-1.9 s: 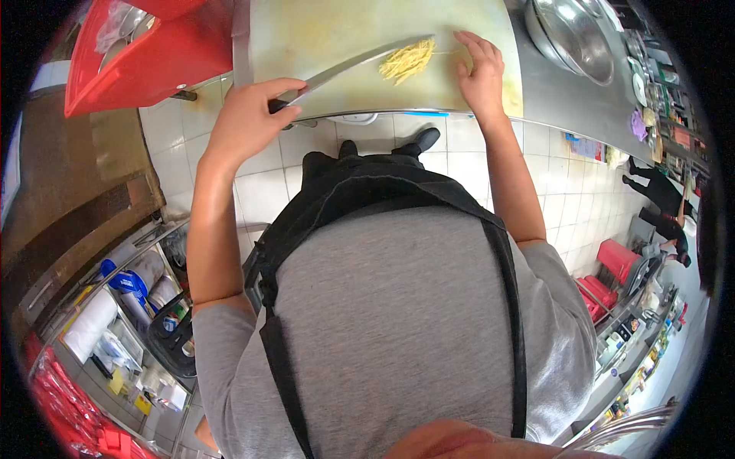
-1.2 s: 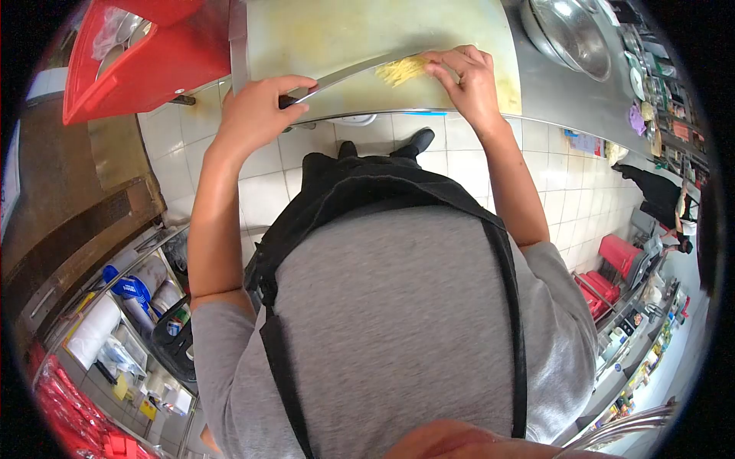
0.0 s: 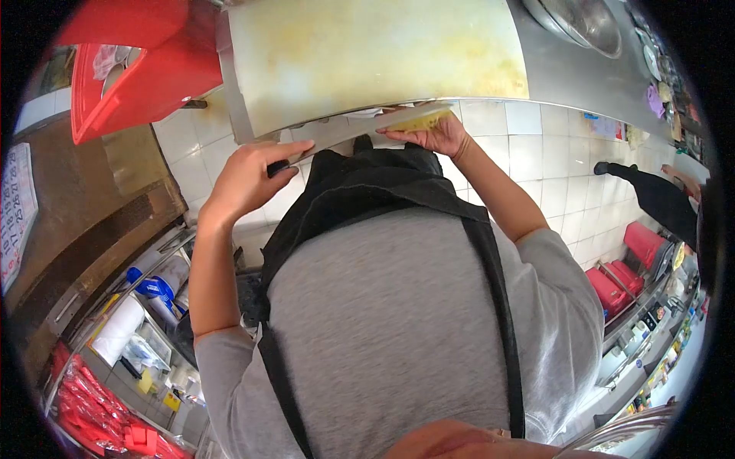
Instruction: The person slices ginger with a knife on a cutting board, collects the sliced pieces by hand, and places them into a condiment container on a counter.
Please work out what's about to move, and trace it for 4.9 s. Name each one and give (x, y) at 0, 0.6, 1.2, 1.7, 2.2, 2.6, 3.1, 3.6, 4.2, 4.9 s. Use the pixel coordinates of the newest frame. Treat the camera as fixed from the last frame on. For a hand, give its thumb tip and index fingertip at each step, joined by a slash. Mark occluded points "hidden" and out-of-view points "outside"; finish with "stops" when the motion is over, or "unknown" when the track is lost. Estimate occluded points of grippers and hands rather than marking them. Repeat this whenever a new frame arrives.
long kitchen knife with black handle: (342, 133) (346, 148) (354, 22) outside hidden hidden hidden hidden hidden hidden
bunch of shredded ginger: (420, 120) (412, 127) (482, 160) (477, 156) (472, 155) (472, 156) (474, 171) (462, 286) (465, 292) (468, 289)
left hand: (290, 169)/(308, 142) (281, 192)/(296, 162) (312, 55)/(326, 32) (416, 75)/(429, 70) (428, 41)/(426, 40) outside (513, 82)/(515, 92) (462, 114)/(464, 121) (474, 132)/(477, 139) (475, 132)/(477, 139)
right hand: (418, 100)/(386, 106) (410, 105)/(379, 112) (491, 145)/(472, 130) (486, 151)/(477, 132) (477, 160)/(486, 149) (472, 168)/(485, 169) (457, 184)/(471, 193) (461, 286)/(468, 286) (464, 298)/(462, 303) (462, 292)/(463, 294)

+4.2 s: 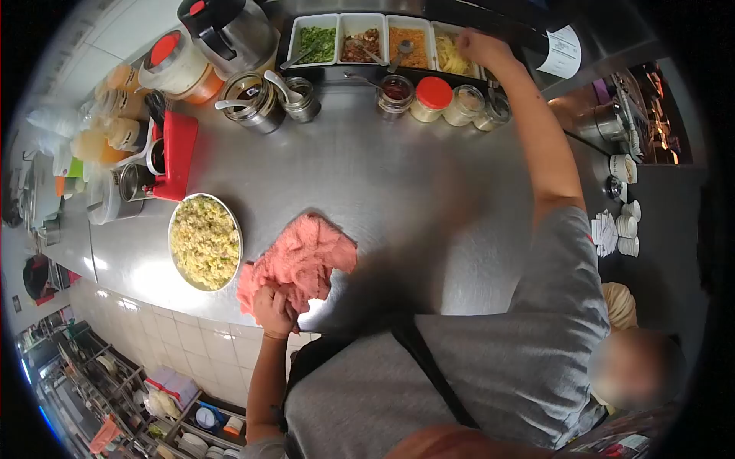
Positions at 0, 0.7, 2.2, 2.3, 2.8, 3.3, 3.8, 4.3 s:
right hand: (458, 46)/(463, 42) (459, 56)/(457, 52) (446, 25)/(442, 22) (443, 23)/(441, 20) (453, 22)/(450, 20) (457, 40)/(452, 35) (456, 53)/(449, 49) (461, 42)/(457, 40)

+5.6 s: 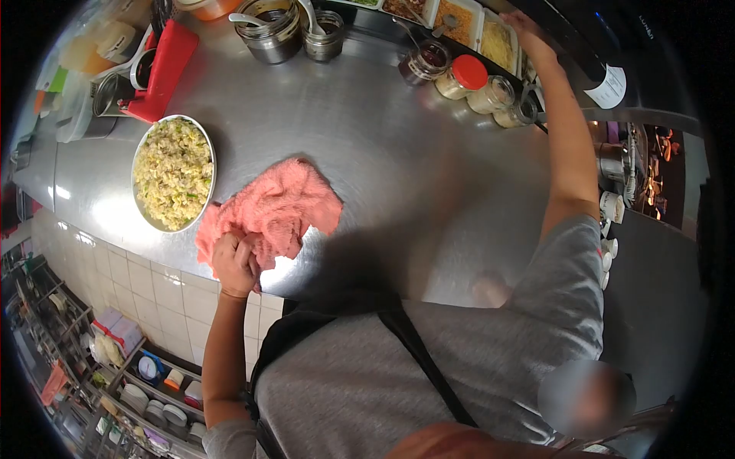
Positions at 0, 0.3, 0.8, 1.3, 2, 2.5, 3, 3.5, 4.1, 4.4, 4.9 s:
bunch of shredded ginger: (496, 44) (496, 44) (496, 44) (496, 44) (496, 44) (491, 43) (488, 41) (490, 41) (486, 37) (485, 30) (492, 33)
right hand: (507, 22)/(509, 21) (499, 35)/(505, 35) (499, 46)/(488, 17) (503, 52)/(490, 16) (500, 54)/(486, 21) (499, 56)/(482, 31) (494, 55)/(480, 37) (496, 61)/(476, 37) (488, 53)/(487, 31) (492, 44)/(491, 18) (492, 47)/(488, 21)

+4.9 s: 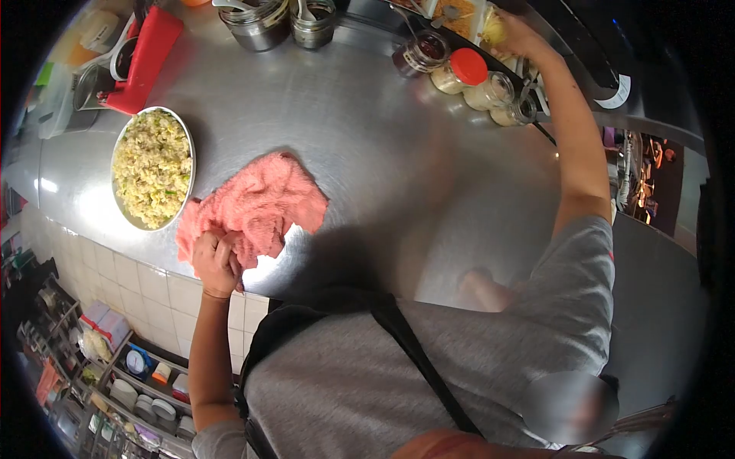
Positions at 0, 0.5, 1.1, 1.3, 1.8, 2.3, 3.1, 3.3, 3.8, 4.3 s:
bunch of shredded ginger: (494, 28) (494, 37) (491, 34) (488, 31) (493, 34) (500, 43) (486, 33) (487, 30) (498, 39) (498, 39)
right hand: (492, 42)/(490, 15) (498, 51)/(497, 18) (493, 53)/(488, 25) (494, 43)/(493, 16) (505, 46)/(496, 16) (518, 55)/(500, 41) (486, 41)/(487, 19) (494, 30)/(495, 11) (516, 46)/(498, 30) (516, 43)/(505, 33)

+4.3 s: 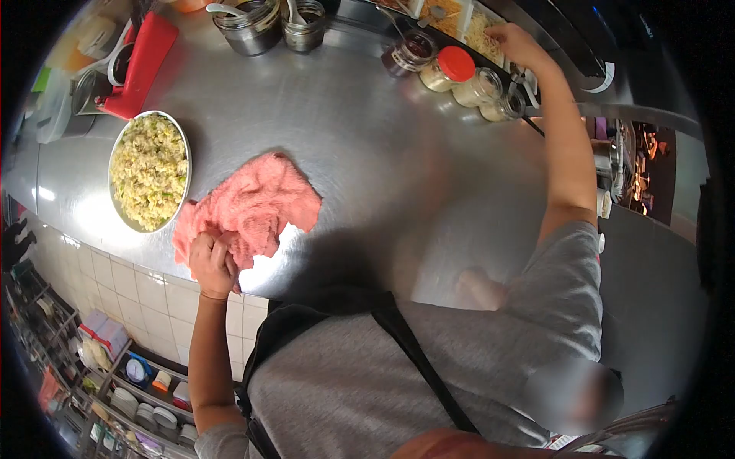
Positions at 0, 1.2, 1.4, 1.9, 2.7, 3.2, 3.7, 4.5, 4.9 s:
larger pink cloth: (265, 188) (265, 188) (265, 188) (265, 188) (265, 188) (265, 188) (265, 188) (242, 203) (217, 253)
smaller pink cloth: (250, 226) (250, 226) (250, 226) (250, 226) (250, 226) (250, 226) (250, 226) (252, 234) (250, 273)
left hand: (225, 246)/(232, 234) (226, 246)/(232, 233) (226, 246)/(232, 235) (226, 246)/(232, 236) (225, 246)/(231, 236) (226, 247)/(232, 236) (226, 247)/(232, 236) (229, 252)/(223, 239) (208, 310)/(213, 300)
right hand: (503, 40)/(492, 31) (500, 36)/(496, 29) (493, 30)/(493, 29) (488, 47)/(479, 42) (496, 21)/(491, 19) (489, 22)/(494, 22) (492, 23)/(493, 16) (268, 222)/(257, 197) (274, 277)/(265, 263)

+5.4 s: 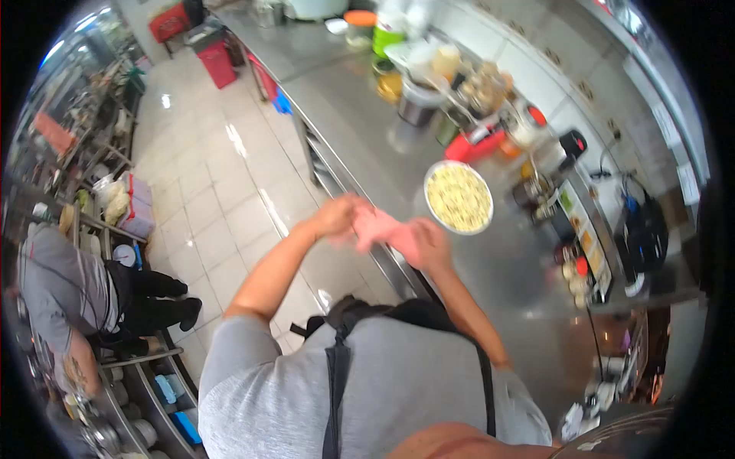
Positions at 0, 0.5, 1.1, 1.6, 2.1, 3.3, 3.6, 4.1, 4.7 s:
larger pink cloth: (370, 226) (332, 239) (312, 235) (277, 163) hidden (414, 199) (414, 170) (425, 167) (433, 169)
smaller pink cloth: (402, 239) hidden hidden (324, 242) (543, 267) (527, 268) stops
white plate of fried rice: (458, 197) (458, 197) (458, 197) (458, 197) (458, 197) (459, 198) (454, 202) (455, 209) (451, 220)
left hand: (356, 216)/(369, 209) (323, 233)/(331, 233) (302, 210)/(326, 208) (239, 147)/(273, 137) (313, 140)/(287, 128) (450, 195)/(443, 191) (455, 167)/(452, 166) (463, 177)/(462, 178) (473, 184)/(473, 186)
right hand: (413, 230)/(412, 225) (322, 231)/(319, 212) (314, 247)/(312, 215) (340, 243)/(329, 229) (560, 256)/(546, 245) (479, 225)/(489, 213) (484, 223)/(488, 206) (495, 225)/(494, 216) (486, 221)/(482, 210)

